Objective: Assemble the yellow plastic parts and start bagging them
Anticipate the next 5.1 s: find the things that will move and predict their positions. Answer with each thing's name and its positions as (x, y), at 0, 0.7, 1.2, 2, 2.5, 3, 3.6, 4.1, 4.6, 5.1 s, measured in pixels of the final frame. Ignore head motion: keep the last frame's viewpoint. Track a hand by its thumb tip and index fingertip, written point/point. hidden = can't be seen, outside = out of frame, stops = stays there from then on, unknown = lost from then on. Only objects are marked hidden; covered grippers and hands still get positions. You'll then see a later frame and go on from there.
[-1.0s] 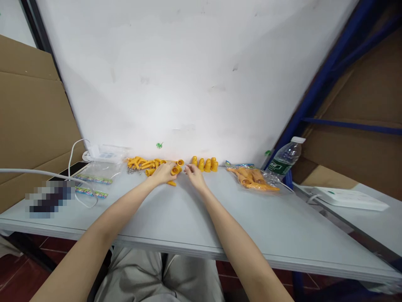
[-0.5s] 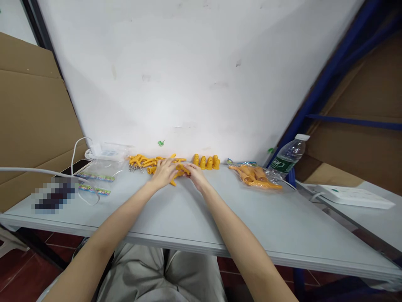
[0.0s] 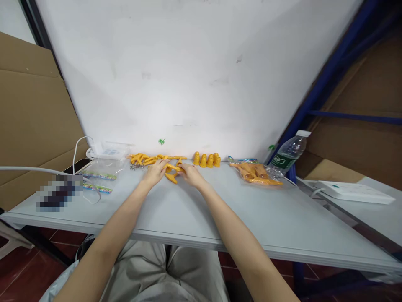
yellow T-handle corkscrew: (168, 165) (155, 156) (138, 148) hidden hidden hidden hidden hidden hidden hidden
yellow plastic sleeve: (178, 169) (208, 158) (218, 169) (210, 165) (210, 165) (210, 165) (210, 165) (210, 165) (210, 165) hidden
yellow T-handle corkscrew: (171, 178) (171, 178) (171, 178) (171, 178) (171, 172) (173, 162) (168, 163) (166, 162) (168, 161) (146, 147)
yellow plastic sleeve: hidden (183, 170) (183, 170) (182, 170) (183, 170) (184, 163) (181, 166) (179, 163) (180, 162) (209, 165)
left hand: (164, 167)/(170, 161) (156, 162)/(155, 159) (138, 152)/(142, 149) (145, 165)/(152, 160) (163, 158)/(165, 156) (172, 166)/(172, 164) (170, 168)/(165, 169) (166, 167)/(163, 168) (168, 167)/(162, 167) (143, 150)/(148, 148)
right hand: (178, 172)/(176, 171) (206, 159)/(208, 157) (215, 167)/(218, 166) (185, 174)/(179, 167) (184, 172)/(178, 170) (185, 162)/(183, 165) (180, 165)/(176, 164) (180, 164)/(176, 163) (182, 164)/(177, 163) (202, 163)/(201, 158)

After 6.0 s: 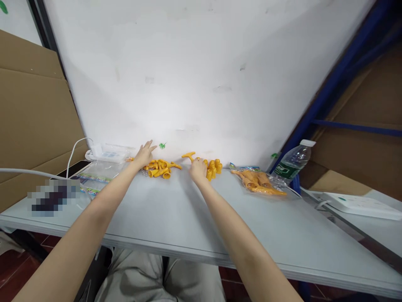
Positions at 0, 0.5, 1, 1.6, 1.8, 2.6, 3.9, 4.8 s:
yellow T-handle corkscrew: (188, 155) (169, 150) (169, 159) (168, 165) (166, 165) (141, 152) hidden hidden
yellow plastic sleeve: (195, 163) (181, 155) (181, 158) (182, 168) (180, 163) (199, 167) (199, 174) hidden
yellow plastic sleeve: hidden hidden hidden hidden hidden hidden (172, 171) (181, 166)
left hand: (150, 154)/(157, 147) (165, 154)/(169, 151) (167, 164)/(167, 166) (169, 173)/(168, 174) (168, 170)/(165, 174) (138, 158)/(143, 155) (150, 163)/(153, 162) (161, 163)/(164, 166)
right hand: (194, 166)/(191, 163) (184, 157)/(178, 156) (185, 158)/(179, 159) (184, 170)/(181, 171) (187, 161)/(181, 164) (195, 173)/(191, 164) (164, 176)/(167, 176) (173, 167)/(178, 172)

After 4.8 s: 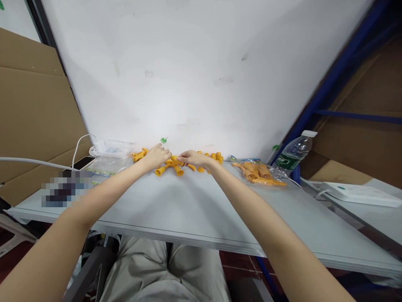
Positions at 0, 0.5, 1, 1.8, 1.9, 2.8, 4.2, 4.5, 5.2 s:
yellow T-handle corkscrew: (170, 157) (142, 149) (146, 151) hidden hidden hidden hidden hidden hidden
yellow plastic sleeve: (183, 159) (205, 150) (206, 166) hidden hidden hidden hidden hidden hidden
yellow plastic sleeve: hidden hidden hidden (191, 149) (190, 149) (183, 153) hidden hidden hidden
yellow T-handle corkscrew: hidden (174, 162) (174, 162) (174, 162) (174, 162) (174, 162) (169, 153) hidden hidden
yellow plastic sleeve: (178, 170) (178, 170) (178, 170) (178, 170) (178, 170) (178, 170) (180, 156) (194, 153) hidden
left hand: (164, 157)/(166, 160) (143, 151)/(143, 153) (150, 158)/(154, 156) (178, 159)/(179, 151) (176, 155)/(178, 152) (166, 163)/(163, 165) (167, 155)/(167, 155) unknown
right hand: (175, 161)/(180, 165) (203, 153)/(204, 151) (201, 168)/(201, 164) (179, 150)/(180, 150) (178, 148)/(179, 149) (184, 154)/(180, 156) (181, 157)/(178, 156) (195, 155)/(192, 153) (176, 168)/(174, 159)

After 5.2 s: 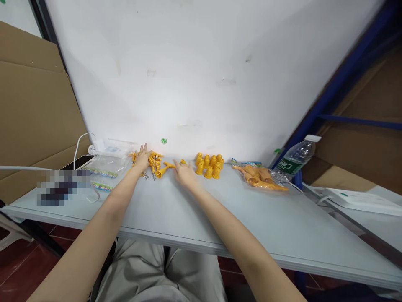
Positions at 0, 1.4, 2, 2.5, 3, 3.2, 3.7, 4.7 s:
yellow T-handle corkscrew: (170, 165) (156, 151) (149, 161) (157, 157) (161, 164) (162, 164) (166, 166) (165, 167)
yellow plastic sleeve: (160, 173) (204, 146) (196, 175) (191, 174) (188, 170) (187, 169) (183, 168) (183, 167)
left hand: (146, 160)/(152, 152) (157, 155)/(154, 160) (150, 163)/(154, 159) (155, 158)/(159, 153) (159, 165)/(163, 161) (158, 165)/(163, 160) (163, 168)/(166, 163) (164, 169)/(168, 163)
right hand: (176, 169)/(173, 160) (203, 147)/(200, 146) (191, 177)/(194, 173) (189, 178)/(190, 174) (186, 174)/(186, 169) (185, 172)/(184, 166) (182, 171)/(183, 164) (188, 161)/(190, 174)

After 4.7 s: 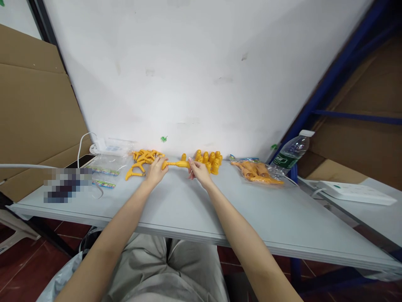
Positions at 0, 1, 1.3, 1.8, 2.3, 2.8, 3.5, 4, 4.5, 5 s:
yellow T-handle corkscrew: (166, 164) (166, 164) (167, 165) (166, 165) (167, 165) (171, 158) (189, 156) stops
yellow plastic sleeve: (183, 164) (183, 163) (183, 165) (182, 163) (181, 164) (187, 162) (199, 158) (202, 156) stops
left hand: (165, 166)/(168, 160) (168, 167)/(168, 161) (169, 167)/(168, 161) (168, 167)/(168, 161) (168, 167)/(168, 161) (168, 167)/(165, 153) (163, 169)/(165, 161) (163, 170)/(165, 166) (133, 175)/(135, 170) (132, 172)/(134, 169)
right hand: (188, 158)/(190, 170) (187, 163)/(184, 161) (187, 159)/(188, 169) (186, 164)/(184, 159) (185, 161)/(184, 165) (190, 161)/(191, 162) (192, 161)/(189, 161) (195, 164)/(192, 159) (203, 165)/(203, 162) (204, 167)/(203, 166)

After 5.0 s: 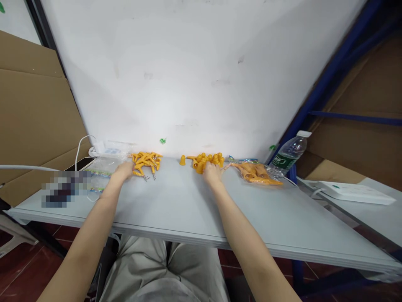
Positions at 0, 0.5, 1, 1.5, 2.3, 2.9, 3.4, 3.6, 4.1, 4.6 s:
yellow T-handle corkscrew: (131, 170) (156, 157) (161, 163) (160, 164) (166, 165) stops
yellow plastic sleeve: (207, 169) (193, 172) (186, 167) (184, 167) stops
left hand: (131, 174)/(133, 172) (152, 163)/(156, 157) (158, 167)/(163, 160) (157, 167)/(161, 161) (164, 168)/(168, 164) (166, 167)/(169, 164) stops
right hand: (203, 168)/(202, 168) (189, 176)/(192, 174) (187, 170)/(184, 165) (184, 170)/(180, 163) (183, 170)/(183, 160) (189, 158)/(188, 173) (186, 166)/(185, 159) stops

